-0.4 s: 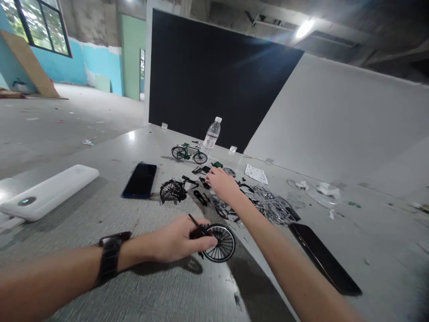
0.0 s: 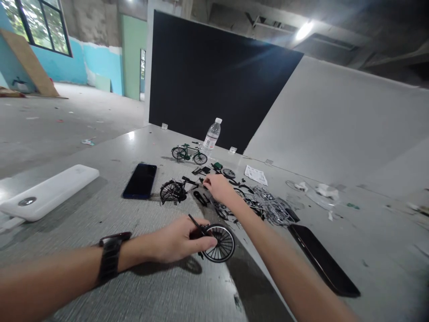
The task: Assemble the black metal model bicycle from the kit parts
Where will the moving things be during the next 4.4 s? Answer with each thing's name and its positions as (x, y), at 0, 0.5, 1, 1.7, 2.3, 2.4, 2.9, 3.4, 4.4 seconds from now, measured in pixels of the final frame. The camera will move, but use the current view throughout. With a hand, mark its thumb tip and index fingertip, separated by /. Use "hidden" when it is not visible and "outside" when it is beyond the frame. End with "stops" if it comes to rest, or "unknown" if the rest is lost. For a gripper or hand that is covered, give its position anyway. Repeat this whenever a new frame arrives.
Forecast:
right hand: (205, 183)/(204, 186) (200, 185)/(205, 188) (212, 188)/(212, 184) (219, 183)/(216, 178) (227, 181)/(223, 176) (229, 180)/(225, 174) (222, 181)/(218, 180) (227, 185)/(223, 185) (224, 183)/(220, 178)

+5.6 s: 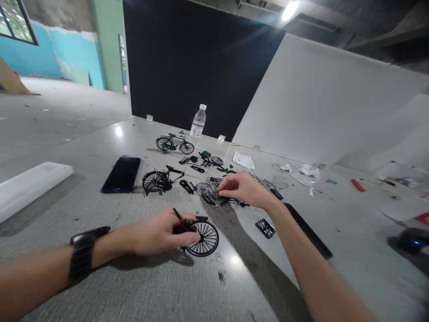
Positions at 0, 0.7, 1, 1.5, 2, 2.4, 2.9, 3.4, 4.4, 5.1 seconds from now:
right hand: (218, 193)/(218, 193) (217, 210)/(214, 210) (203, 195)/(201, 190) (193, 198)/(192, 190) (184, 174)/(184, 173) (184, 174)/(184, 174) (184, 172)/(184, 174) (182, 169)/(182, 168) (187, 175)/(184, 176) (188, 178)/(185, 182)

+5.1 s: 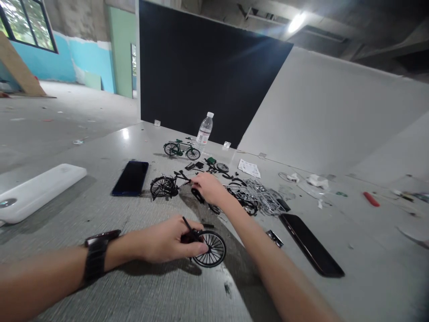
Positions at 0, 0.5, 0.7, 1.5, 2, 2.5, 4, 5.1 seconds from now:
model bicycle front wheel with black fork: (209, 249) (208, 248) (209, 248) (208, 248) (208, 247) (209, 246) (206, 227) (194, 196)
left hand: (208, 248)/(203, 255) (209, 248)/(206, 255) (208, 249)/(205, 255) (207, 249)/(200, 255) (208, 249)/(198, 254) (208, 247)/(199, 252) (205, 226)/(201, 231) (193, 195)/(183, 204)
right hand: (194, 185)/(191, 189) (204, 185)/(198, 185) (206, 181)/(203, 184) (189, 185)/(190, 191) (192, 185)/(189, 190) (201, 176)/(195, 177) (225, 182)/(222, 182) (208, 196)/(205, 198)

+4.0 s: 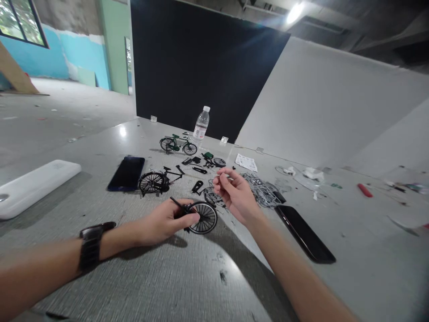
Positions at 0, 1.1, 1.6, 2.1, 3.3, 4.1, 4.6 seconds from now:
model bicycle front wheel with black fork: (202, 217) (190, 189) (188, 188) (188, 185) (194, 195) (194, 191) (188, 192)
left hand: (201, 216)/(197, 222) (188, 187)/(179, 197) (187, 187)/(179, 196) (186, 192)/(177, 196) (185, 203)/(181, 198) (182, 182)/(186, 209) (189, 185)/(190, 192)
right hand: (220, 174)/(217, 174) (204, 188)/(201, 190) (195, 194)/(193, 199) (194, 194)/(193, 198) (199, 198)/(200, 202) (203, 195)/(199, 195) (196, 196)/(193, 195)

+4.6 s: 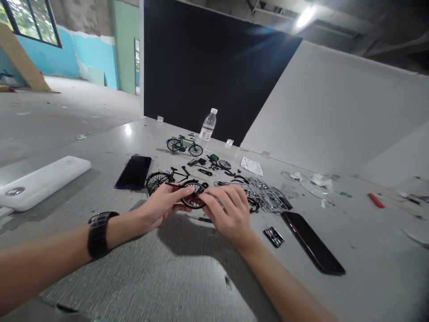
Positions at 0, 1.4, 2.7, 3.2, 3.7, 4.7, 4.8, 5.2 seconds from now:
model bicycle front wheel with black fork: (195, 194) (192, 193) (192, 194) (192, 194) (194, 197) (201, 224) (202, 221) (201, 215)
left hand: (197, 187)/(198, 194) (197, 188)/(195, 192) (197, 190)/(196, 194) (196, 189)/(195, 194) (197, 193)/(194, 200) (206, 219)/(200, 226) (206, 216)/(200, 224) (208, 207)/(204, 218)
right hand: (204, 199)/(201, 197) (227, 196)/(223, 201) unknown

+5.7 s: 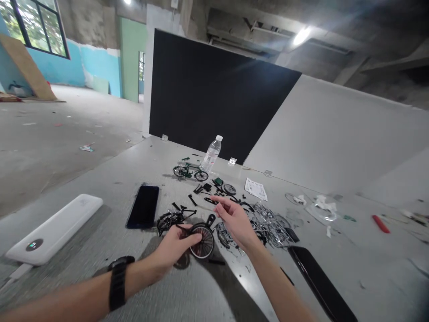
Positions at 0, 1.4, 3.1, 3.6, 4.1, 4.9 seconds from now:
right hand: (215, 201)/(209, 200) (218, 243)/(212, 233) unknown

